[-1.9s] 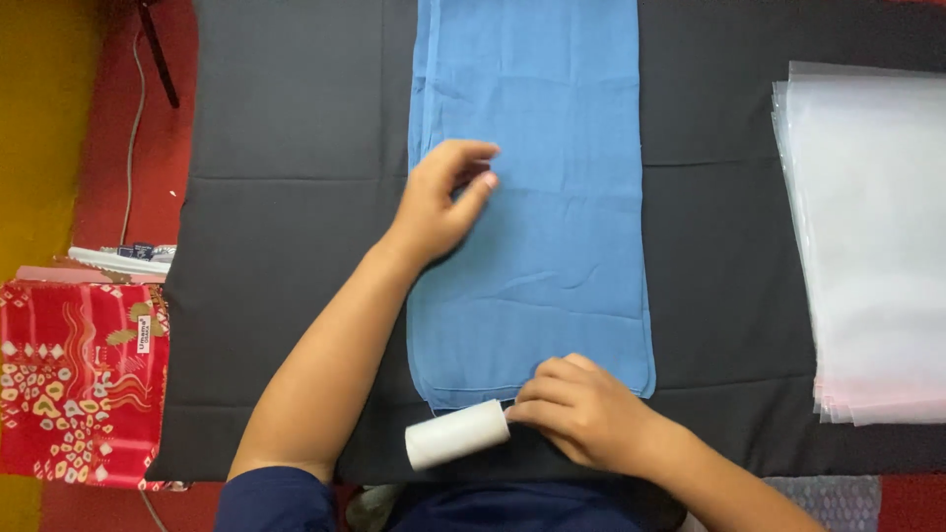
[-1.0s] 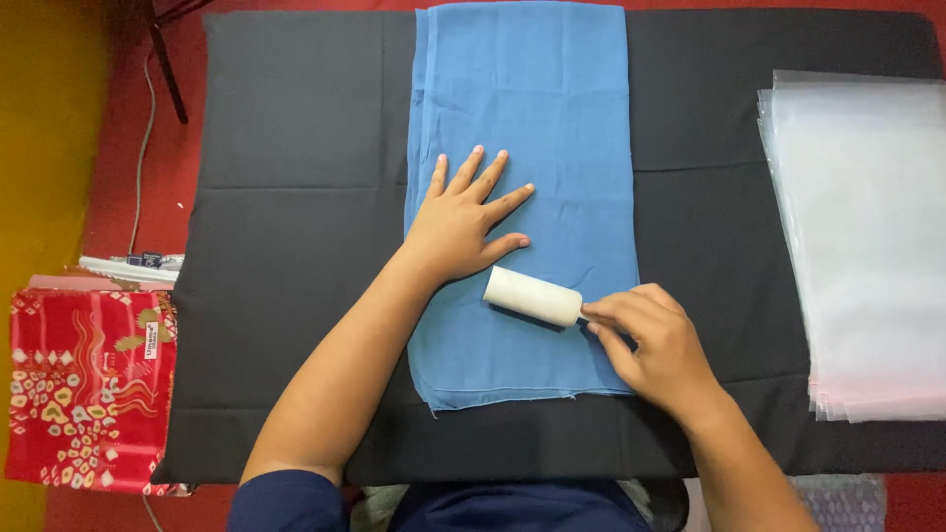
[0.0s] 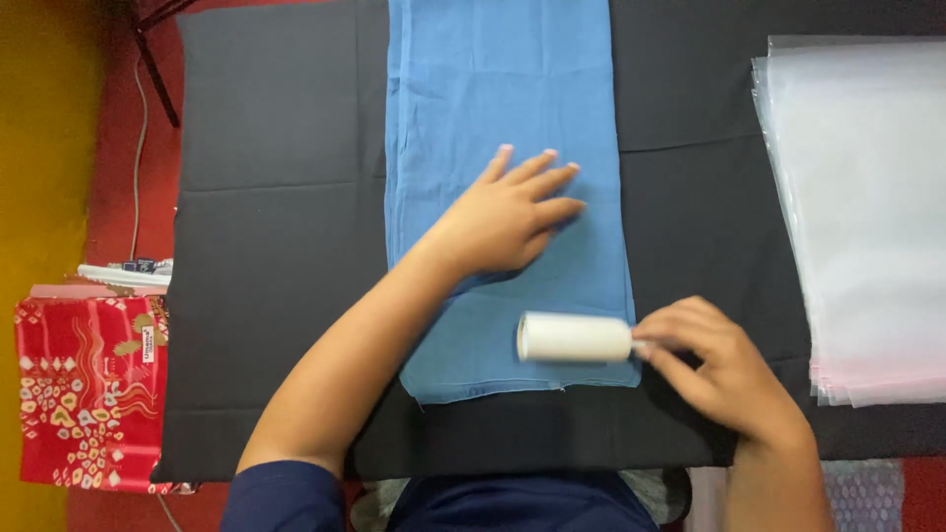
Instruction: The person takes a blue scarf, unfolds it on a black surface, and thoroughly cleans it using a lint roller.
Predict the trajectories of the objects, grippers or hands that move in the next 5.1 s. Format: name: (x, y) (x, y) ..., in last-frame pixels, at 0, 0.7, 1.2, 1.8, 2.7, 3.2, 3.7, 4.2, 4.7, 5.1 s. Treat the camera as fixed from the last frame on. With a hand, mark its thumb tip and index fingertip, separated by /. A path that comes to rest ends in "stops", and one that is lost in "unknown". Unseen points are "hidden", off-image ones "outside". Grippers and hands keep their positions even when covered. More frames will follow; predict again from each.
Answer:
white lint roller: (579, 338) (600, 315) (689, 279) (590, 188) (513, 191) (473, 299) (466, 141) (435, 321) (416, 152) (422, 311)
left hand: (552, 230)/(579, 208) (589, 238)/(621, 203) (604, 378)/(592, 366) (575, 470)/(632, 401) (589, 456)/(631, 399) (594, 431)/(619, 366) (594, 433)/(626, 373) (592, 426)/(614, 377) (593, 428)/(624, 371) (592, 429)/(616, 377)
right hand: (640, 348)/(633, 340) (659, 333)/(649, 320) (735, 319)/(741, 306) (643, 209)/(640, 198) (565, 209)/(559, 200) (534, 301)/(518, 289) (518, 166)/(510, 155) (496, 314)/(484, 311) (473, 170)/(463, 162) (489, 299)/(474, 295)

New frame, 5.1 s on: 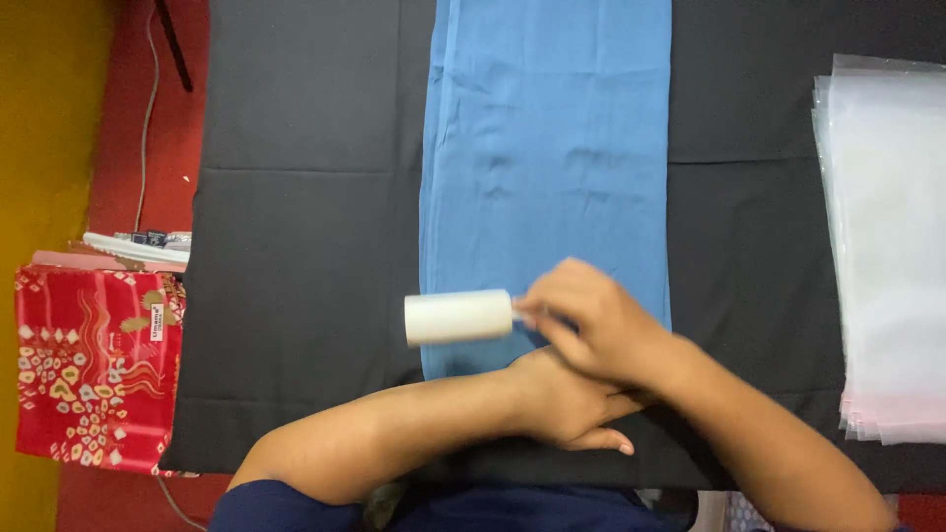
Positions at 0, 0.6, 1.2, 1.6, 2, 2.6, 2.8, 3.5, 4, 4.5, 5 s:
white lint roller: (463, 316) (458, 175) (449, 324) (435, 201) (461, 184) (532, 182) (546, 118) (570, 295) (600, 118) (601, 304) (634, 124)
left hand: (626, 450)/(650, 397) (628, 450)/(661, 391) (627, 447)/(639, 399) (627, 451)/(660, 392) (628, 451)/(665, 392) (620, 469)/(666, 400) stops
right hand: (533, 310)/(518, 304) (512, 190)/(513, 199) (514, 321)/(501, 318) (489, 209)/(496, 218) (524, 212)/(520, 201) (587, 204)/(583, 202) (595, 154)/(591, 145) (625, 303)/(622, 295) (646, 155)/(644, 148) (661, 313)/(653, 306) (676, 163)/(676, 154)

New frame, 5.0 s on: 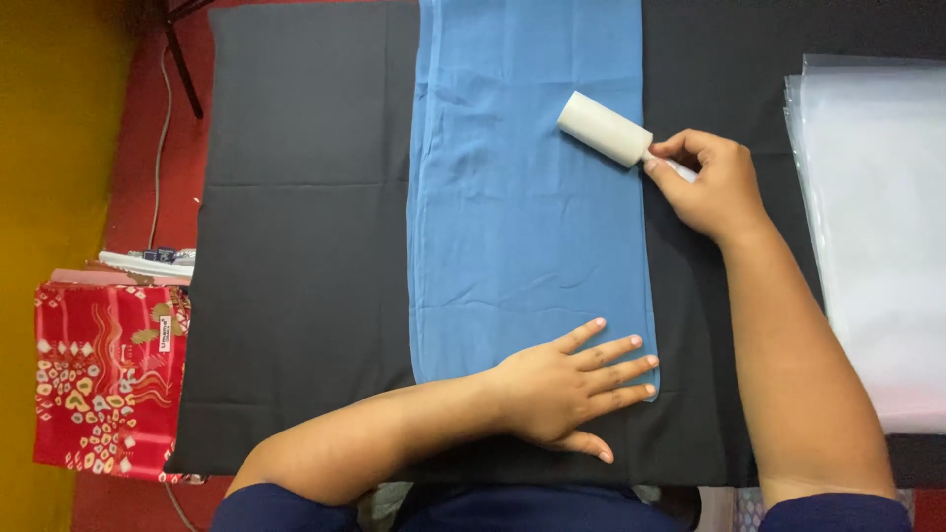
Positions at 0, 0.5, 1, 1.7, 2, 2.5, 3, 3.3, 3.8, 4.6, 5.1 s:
white lint roller: (609, 130) (616, 268) (650, 167) (629, 176) (637, 171) (620, 204) (571, 291) (563, 233) (584, 178) (557, 137) (508, 275)
right hand: (651, 165)/(651, 157) (671, 286)/(670, 280) (696, 204)/(697, 197) (678, 209)/(679, 201) (682, 212)/(685, 203) (670, 236)/(670, 229) (630, 303)/(625, 289) (612, 256)/(614, 251) (637, 217)/(638, 208) (601, 168)/(601, 161) (558, 284)/(561, 287)

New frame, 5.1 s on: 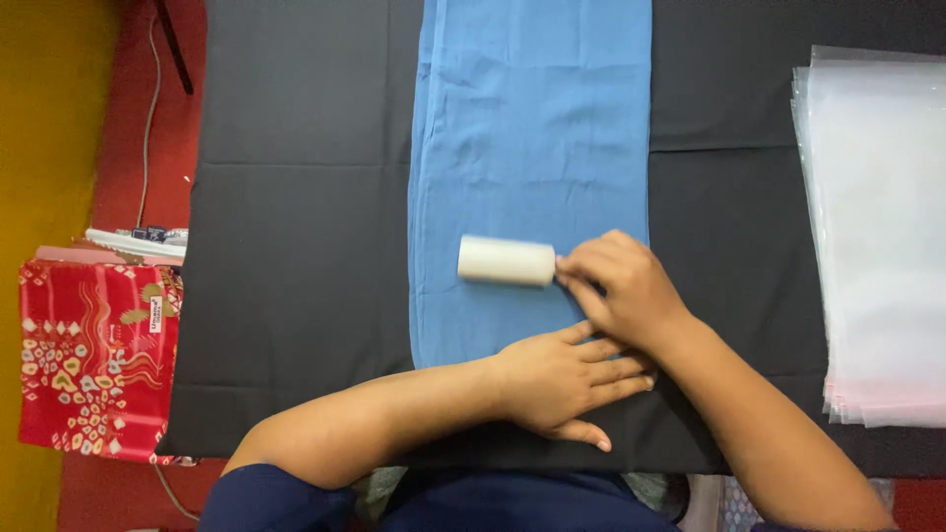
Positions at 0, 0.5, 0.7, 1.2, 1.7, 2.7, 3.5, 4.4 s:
white lint roller: (510, 262) (542, 121) (504, 253) (510, 158) (487, 293) (463, 256) (452, 307) (440, 286)
right hand: (560, 272)/(564, 275) (585, 155)/(588, 151) (566, 266)/(559, 251) (558, 180)/(563, 180) (545, 295)/(537, 288) (523, 262)/(512, 261) (518, 304)/(500, 303) (507, 284)/(489, 281)

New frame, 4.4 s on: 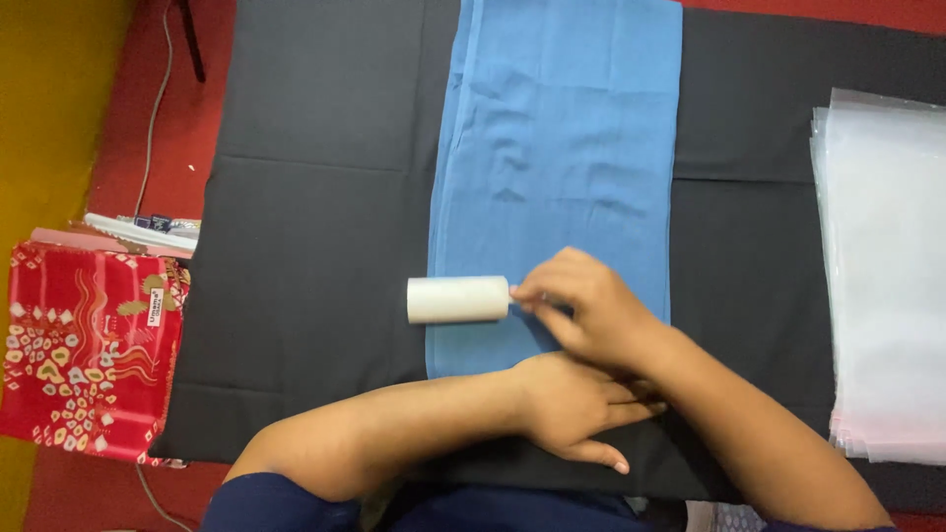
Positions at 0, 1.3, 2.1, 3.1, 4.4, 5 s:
white lint roller: (463, 299) (472, 265) (493, 274) (481, 259) (519, 309) (531, 374)
left hand: (623, 469)/(663, 404) (623, 467)/(664, 403) (618, 466)/(662, 402) outside/(692, 499) (505, 207)/(516, 159) (523, 230)/(534, 185)
right hand: (530, 300)/(513, 297) (532, 275)/(522, 274) (558, 291)/(549, 280) (537, 282)/(531, 270) (575, 331)/(565, 324) (592, 379)/(579, 375)

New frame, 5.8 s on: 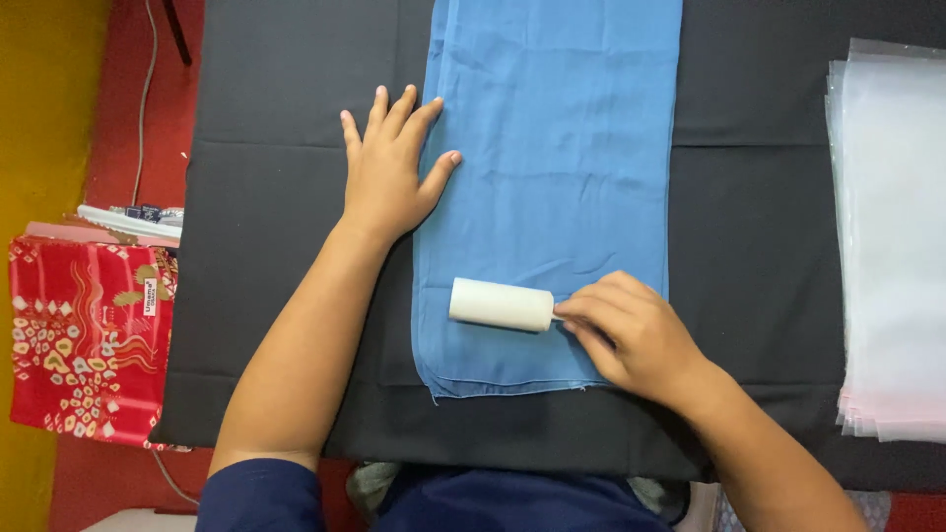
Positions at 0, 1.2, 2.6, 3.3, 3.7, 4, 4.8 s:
white lint roller: (506, 306) (449, 378) (498, 320) (523, 337) (545, 336) (566, 310) (621, 314)
left hand: (456, 154)/(438, 103) (455, 154)/(442, 117) (514, 229)/(544, 197) (507, 224)/(541, 194) (493, 197)/(501, 147) (495, 199)/(499, 148) (495, 198)/(512, 161)
right hand: (567, 321)/(559, 310) (518, 378)/(497, 373) (562, 334)/(553, 330) (587, 349)/(574, 344) (608, 349)/(598, 346) (624, 342)/(617, 332) (677, 353)/(672, 341)

